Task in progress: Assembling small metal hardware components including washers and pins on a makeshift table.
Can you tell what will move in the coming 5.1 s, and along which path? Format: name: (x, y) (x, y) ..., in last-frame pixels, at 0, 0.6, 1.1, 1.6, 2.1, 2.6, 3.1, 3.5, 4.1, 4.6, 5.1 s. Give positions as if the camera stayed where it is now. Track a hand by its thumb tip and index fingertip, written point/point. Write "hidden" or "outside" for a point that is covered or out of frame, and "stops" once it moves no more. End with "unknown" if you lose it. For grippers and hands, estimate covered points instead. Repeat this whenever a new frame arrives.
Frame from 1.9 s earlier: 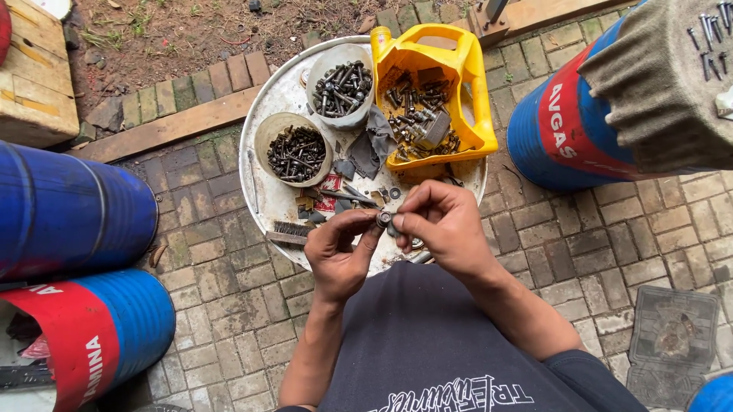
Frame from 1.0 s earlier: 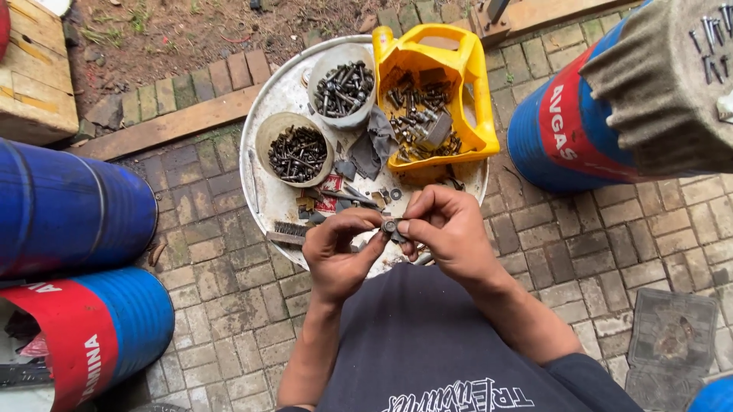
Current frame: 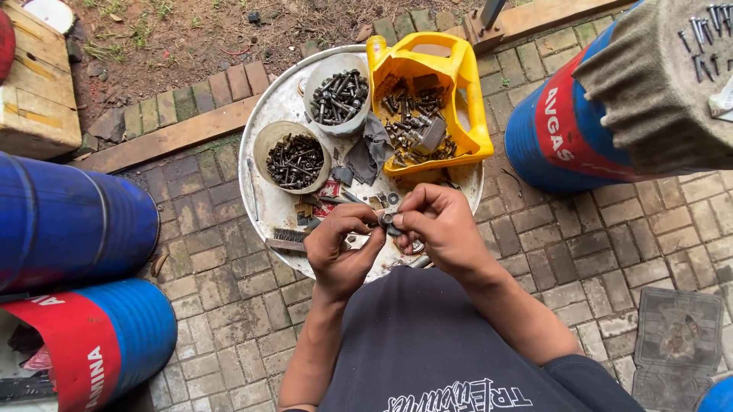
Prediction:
metal flange bolt: (386, 220) (385, 219) (386, 230) (388, 239) (389, 244) (369, 239) (366, 237) (370, 240) (366, 247) (334, 247) (294, 250)
small folded gray sandpaper piece: (395, 228) (394, 219) (396, 230) (395, 231) (392, 234) (396, 234) (377, 240) (380, 236) (383, 243) (347, 242) (292, 243)
left hand: (385, 216)/(368, 234) (382, 220)/(367, 231) (382, 231)/(371, 242) (383, 242)/(368, 246) (380, 247)/(366, 251) (365, 242)/(355, 239) (359, 235)/(369, 223) (363, 239)/(363, 229) (355, 251)/(361, 237) (324, 251)/(320, 242) (283, 250)/(259, 244)
right hand: (393, 220)/(401, 218) (394, 214)/(401, 211) (395, 223)/(401, 218) (393, 228)/(396, 220) (390, 234)/(394, 227) (392, 233)/(396, 227) (381, 240)/(380, 226) (387, 234)/(384, 227) (383, 248)/(387, 234) (343, 250)/(348, 245) (299, 243)/(301, 242)

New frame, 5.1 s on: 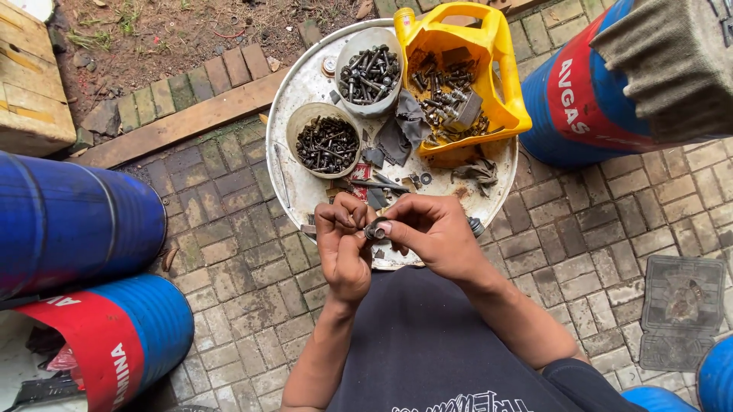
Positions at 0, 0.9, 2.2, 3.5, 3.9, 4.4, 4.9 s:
metal flange bolt: (378, 232) (363, 220) (364, 207) (368, 221) (369, 216) (370, 212) (365, 211)
left hand: (365, 233)/(344, 227) (355, 215)/(333, 204) (361, 213)/(327, 190) (365, 225)/(336, 192) (366, 220)/(336, 190) (368, 219)/(339, 186) (364, 216)/(332, 187)
right hand: (383, 225)/(383, 225) (369, 212)/(367, 213) (374, 209)/(377, 207) (377, 216)/(377, 216) (373, 217)/(379, 219) (374, 212)/(379, 213) (375, 227)/(379, 229)

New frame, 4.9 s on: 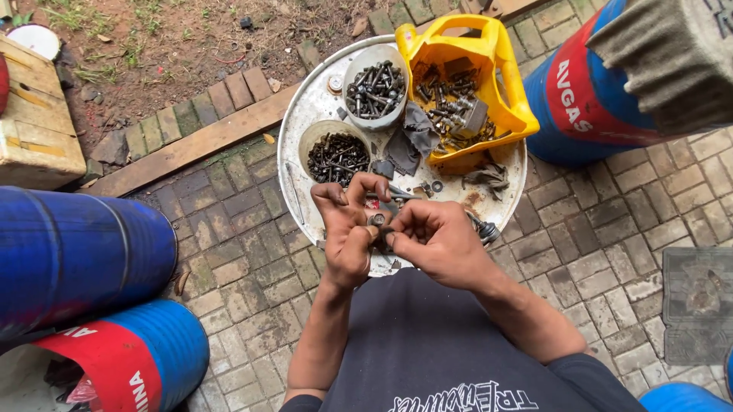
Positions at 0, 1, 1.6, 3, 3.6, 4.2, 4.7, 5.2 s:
metal flange bolt: (377, 222) (375, 226) (381, 231) (395, 238) (387, 226) (396, 230) (388, 235) (389, 229)
small folded gray sandpaper piece: (384, 237) (397, 216) (397, 233) (395, 244) (409, 226) (404, 223) stops
left hand: (376, 226)/(342, 200) (378, 233)/(344, 211) (376, 246)/(354, 212) (380, 243)/(392, 236) (384, 226)/(394, 224) (388, 228)/(400, 228) (385, 241)/(396, 247) (382, 232)/(395, 234)
right hand: (388, 237)/(393, 239) (397, 221)/(401, 208) (386, 237)/(384, 226) (394, 239)/(395, 235) (410, 236)/(409, 210) (399, 228)/(407, 225) stops

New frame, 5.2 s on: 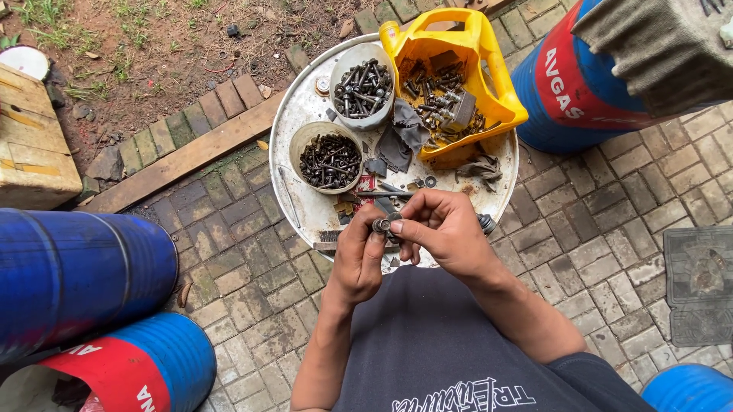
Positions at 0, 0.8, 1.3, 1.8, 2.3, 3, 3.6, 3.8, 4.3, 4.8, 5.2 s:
metal flange bolt: (383, 225) (385, 211) (387, 212) (381, 210) (383, 210) (380, 205) (378, 207) (382, 209) (390, 228) (393, 242) (396, 243)
small folded gray sandpaper piece: (394, 219) (396, 203) (394, 209) (392, 204) (391, 208) (387, 209) (388, 207) (389, 201) (393, 218) (391, 228) (389, 228)
left hand: (376, 229)/(390, 231) (381, 213)/(394, 203) (383, 215)/(394, 201) (377, 211)/(385, 200) (378, 210)/(386, 205) (374, 208)/(379, 203) (375, 210)/(386, 207) (375, 214)/(387, 213) (376, 230)/(394, 240) (384, 238)/(393, 256) (385, 237)/(388, 258)
right hand: (392, 225)/(397, 224) (394, 212)/(397, 207) (394, 221)/(397, 216) (391, 210)/(392, 208) (391, 211)/(395, 208) (388, 205)/(393, 205) (389, 203)/(394, 202) (391, 204)/(394, 203) (389, 213)/(388, 216) (387, 224)/(390, 228) (385, 223)/(390, 229)

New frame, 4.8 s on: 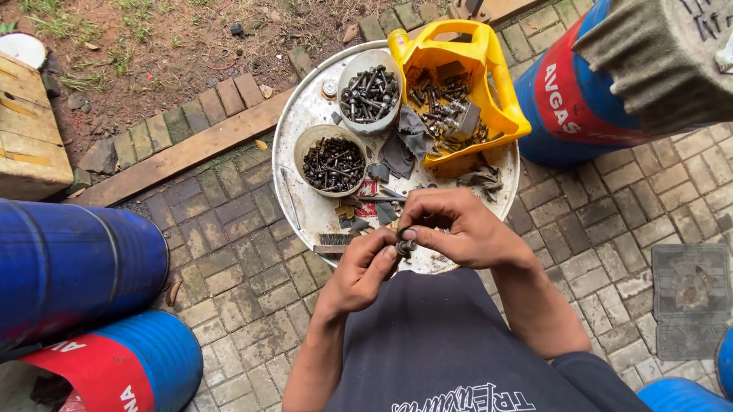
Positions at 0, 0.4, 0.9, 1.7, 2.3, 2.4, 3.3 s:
metal flange bolt: (403, 248) (406, 249) (379, 228) (389, 241) (436, 238) (446, 237) (491, 194)
small folded gray sandpaper piece: (403, 235) (401, 234) (414, 229) (402, 218) (448, 221) (459, 220) (519, 185)
left hand: (394, 244)/(402, 262) (396, 242)/(397, 264) (371, 231)/(391, 234) (379, 239)/(397, 264) (424, 236)/(440, 245) (437, 233)/(452, 242) (485, 197)/(490, 198)
right hand: (400, 230)/(402, 235) (398, 229)/(402, 235) (423, 230)/(422, 228) (412, 219)/(406, 221) (455, 219)/(455, 216) (463, 216)/(461, 214) (522, 178)/(521, 184)

